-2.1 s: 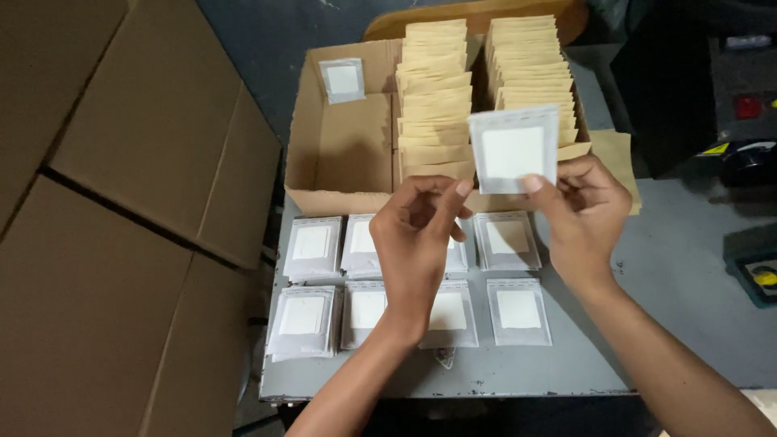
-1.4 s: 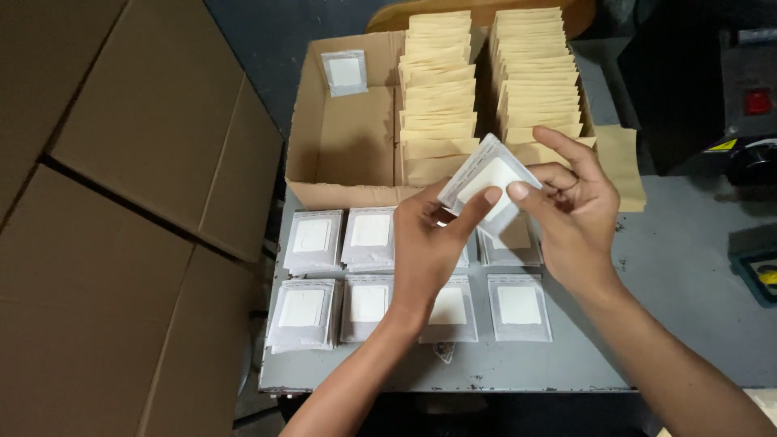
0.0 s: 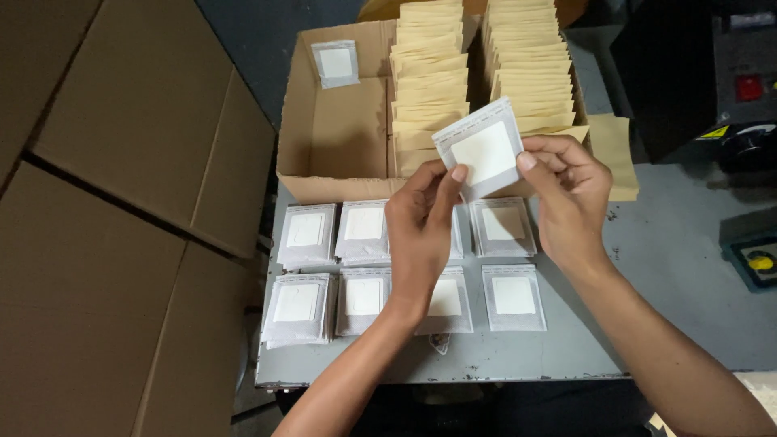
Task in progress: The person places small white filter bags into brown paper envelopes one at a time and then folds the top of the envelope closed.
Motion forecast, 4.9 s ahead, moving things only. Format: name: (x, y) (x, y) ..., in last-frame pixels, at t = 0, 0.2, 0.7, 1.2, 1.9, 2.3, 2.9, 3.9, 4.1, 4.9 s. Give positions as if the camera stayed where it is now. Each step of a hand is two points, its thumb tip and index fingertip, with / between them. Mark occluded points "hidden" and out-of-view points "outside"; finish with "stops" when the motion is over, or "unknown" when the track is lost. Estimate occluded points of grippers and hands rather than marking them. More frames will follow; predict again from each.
white filter bag: (481, 151) (492, 157) (494, 198) (492, 175) (513, 300) stops
left hand: (459, 168)/(471, 168) (471, 171)/(481, 171) (476, 178)/(477, 187) (499, 202)/(481, 177) (492, 209)/(491, 206) (492, 210)/(490, 205) (488, 208)/(490, 205) (370, 158)/(370, 148) (343, 132)/(343, 123) (310, 110)/(315, 87)
right hand: (522, 153)/(522, 139) (520, 159)/(515, 157) (501, 173)/(506, 177) (491, 180)/(509, 165) (529, 312)/(537, 277) (523, 312)/(539, 280) (517, 333)/(531, 299) (517, 325)/(518, 291) (473, 217)/(460, 193) (339, 78)/(332, 23)

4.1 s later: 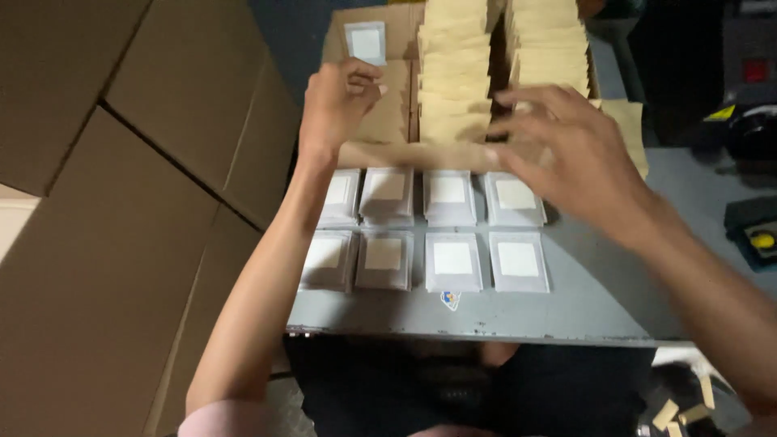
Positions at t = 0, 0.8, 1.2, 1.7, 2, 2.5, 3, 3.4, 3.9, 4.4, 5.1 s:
white filter bag: (365, 42) (358, 38) (357, 29) (360, 4) (457, 95) (532, 111) (516, 113) (479, 131) (497, 115) (538, 105) (506, 124)
left hand: (380, 87)/(380, 80) (346, 77)/(352, 56) (357, 80)/(353, 61) outside (455, 51)/(449, 66) (536, 126)/(519, 113) (508, 149)/(494, 120) (477, 115)/(466, 126) (510, 131)/(496, 112) (519, 140)/(504, 125) (502, 124)/(498, 114)
right hand: (496, 152)/(486, 130) (372, 52)/(368, 1) (364, 21)/(367, 7) outside (459, 57)/(461, 48) (553, 88)/(550, 92) (525, 119)/(531, 93) (500, 149)/(495, 144) (529, 114)/(520, 126) (548, 102)/(558, 115) (529, 126)/(541, 107)

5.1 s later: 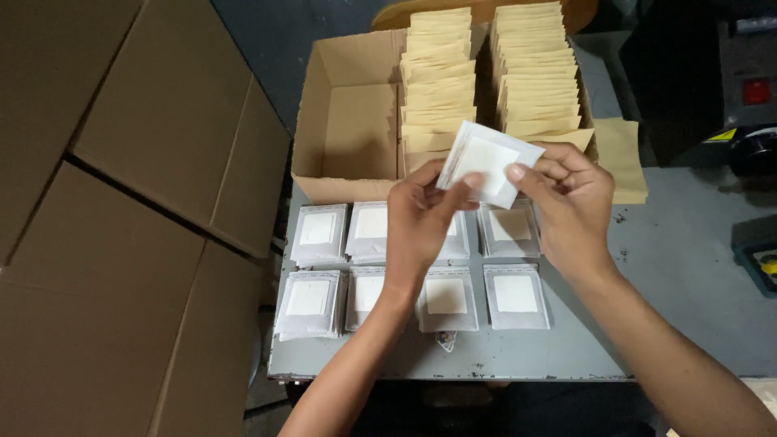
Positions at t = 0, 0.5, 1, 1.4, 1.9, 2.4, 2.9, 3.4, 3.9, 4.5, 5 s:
white filter bag: (488, 165) (485, 157) (510, 167) (553, 186) (528, 292) (510, 290) (512, 292) (516, 297) stops
brown paper envelope: (619, 154) (619, 154) (619, 154) (619, 154) (619, 154) (619, 154) (619, 154) (619, 154) (619, 154) (623, 157) (548, 147)
left hand: (480, 176)/(476, 162) (476, 177)/(458, 158) (497, 198)/(485, 188) (520, 227)/(504, 224) (490, 303)/(491, 280) (491, 327)/(492, 295) (496, 327)/(497, 299) (508, 348)/(506, 316) (590, 307)/(586, 270) (594, 306)/(593, 270) (552, 194)/(524, 149)
right hand: (511, 172)/(524, 150) (480, 180)/(488, 172) (522, 155)/(527, 168) (552, 203)/(557, 178) (543, 310)/(553, 276) (529, 310)/(546, 282) (531, 331)/(538, 295) (609, 244)/(616, 228) (618, 206)/(602, 185) (646, 193)/(629, 192) (621, 151)/(652, 94)

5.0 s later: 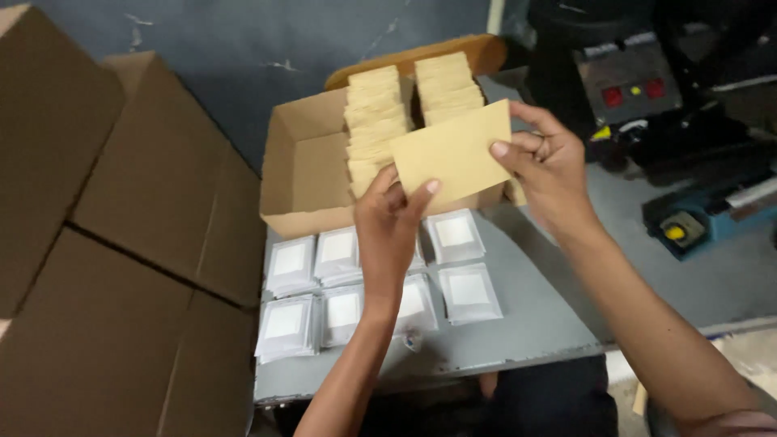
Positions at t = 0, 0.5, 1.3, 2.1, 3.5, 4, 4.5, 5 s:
brown paper envelope: (453, 157) (447, 174) (417, 174) (418, 176) (429, 169) (441, 166) (435, 174) (428, 173)
left hand: (435, 183)/(414, 156) (350, 126)/(373, 115) (377, 172)/(375, 167) (375, 175)/(378, 170) (373, 175)/(372, 169) (390, 190)/(383, 175) (381, 193)/(367, 170) (363, 208)/(360, 200)
right hand: (493, 149)/(507, 106) (473, 141)/(484, 139) (452, 170)/(459, 134) (452, 162)/(459, 136) (466, 149)/(467, 151) (469, 148)/(461, 144) (460, 161)/(454, 154) (455, 173)/(449, 165)

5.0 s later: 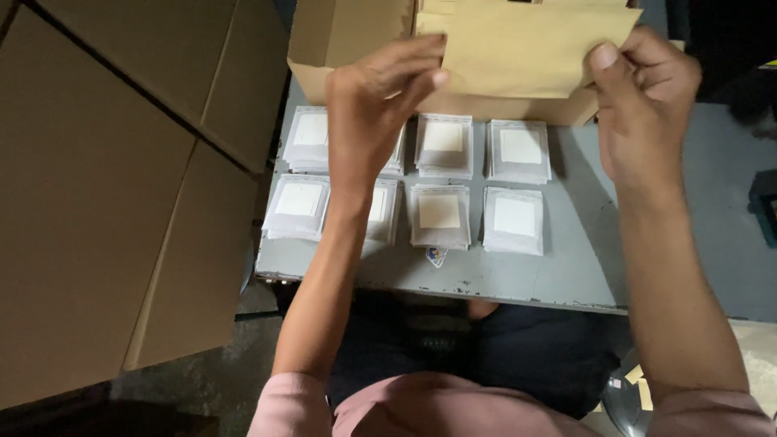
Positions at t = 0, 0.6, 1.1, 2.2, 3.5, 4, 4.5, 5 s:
brown paper envelope: (537, 50) (433, 171) (399, 168) (471, 113) (486, 116) (483, 113) (493, 105) (494, 112)
left hand: (448, 74)/(445, 60) (464, 192)/(385, 105) (432, 167)/(355, 109) (435, 142)/(425, 120) (449, 132)/(438, 113) (433, 132)/(429, 123) (441, 135)/(435, 123) (428, 131)/(422, 119)
right hand: (603, 52)/(585, 40) (448, 233)/(464, 182) (524, 216)/(537, 207) (520, 101)/(567, 57) (524, 114)/(552, 94) (526, 111)/(536, 112) (544, 110)/(548, 101) (553, 119)/(529, 95)

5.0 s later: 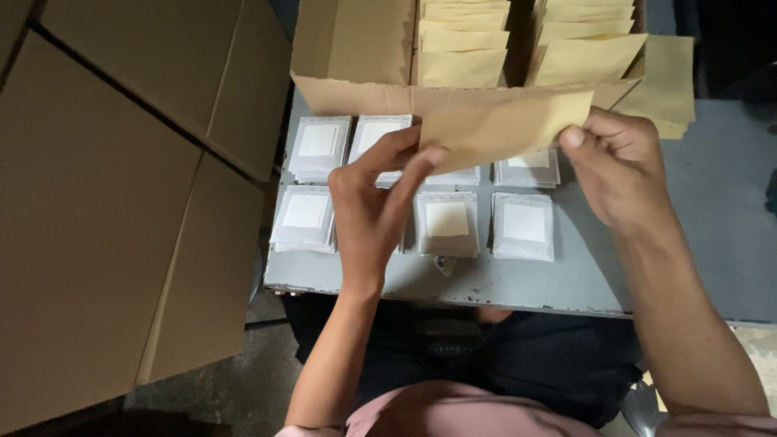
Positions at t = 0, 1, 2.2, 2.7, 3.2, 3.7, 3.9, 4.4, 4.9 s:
white filter bag: (523, 226) (523, 226) (523, 226) (530, 226) (582, 210) (538, 160) (524, 144) (510, 149) hidden
brown paper envelope: (505, 129) (448, 185) (439, 159) (445, 155) (439, 154) (423, 150) (411, 149) (431, 140) (482, 142)
left hand: (439, 152)/(432, 138) (442, 185)/(365, 104) (472, 167)/(389, 98) (480, 165)/(394, 99) (448, 150)/(392, 111) (417, 146)/(384, 119) (422, 141)/(367, 120) (450, 124)/(373, 114) (464, 136)/(452, 113)
right hand: (567, 134)/(541, 109) (491, 229)/(489, 201) (527, 235)/(564, 208) (517, 239)/(569, 209) (588, 237)/(597, 212) (536, 157)/(547, 145) (509, 144)/(513, 128) (504, 158)/(530, 120) (508, 147)/(521, 132)

